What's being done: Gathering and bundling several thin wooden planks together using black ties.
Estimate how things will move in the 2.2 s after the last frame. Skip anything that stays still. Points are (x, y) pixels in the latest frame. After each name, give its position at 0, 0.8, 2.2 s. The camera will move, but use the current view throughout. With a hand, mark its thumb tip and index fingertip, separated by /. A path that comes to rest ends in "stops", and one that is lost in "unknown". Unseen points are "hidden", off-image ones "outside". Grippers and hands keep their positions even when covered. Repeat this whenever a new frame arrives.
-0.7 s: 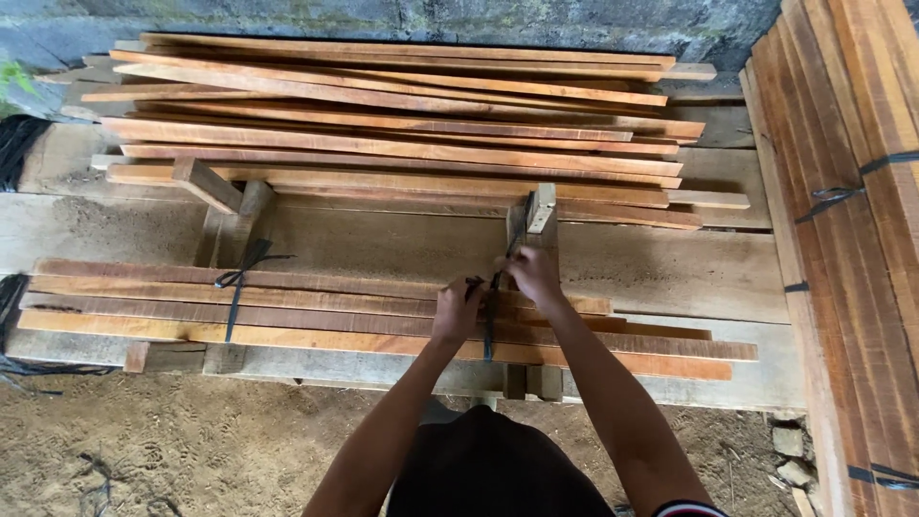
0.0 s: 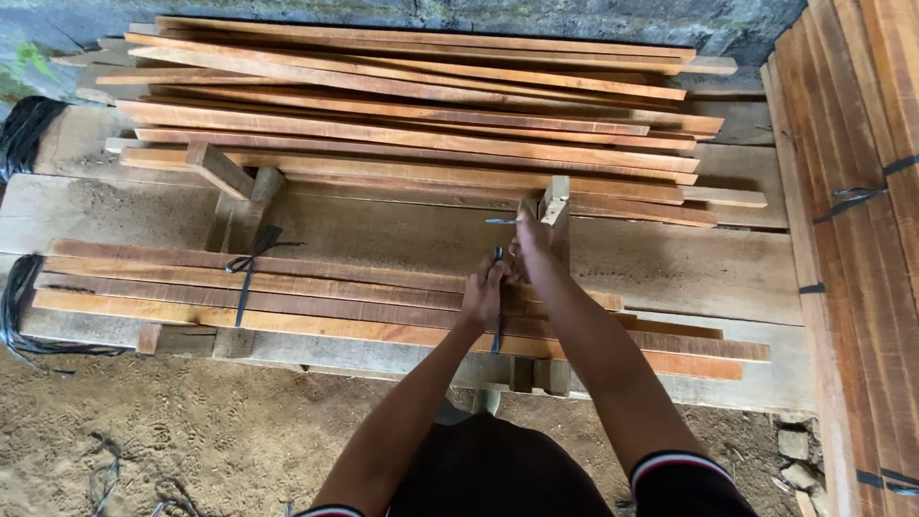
left hand: (507, 262)/(513, 276) (505, 296)/(513, 297) (503, 267)/(502, 288)
right hand: (519, 215)/(517, 226) (483, 225)/(492, 244) (526, 222)/(530, 235)

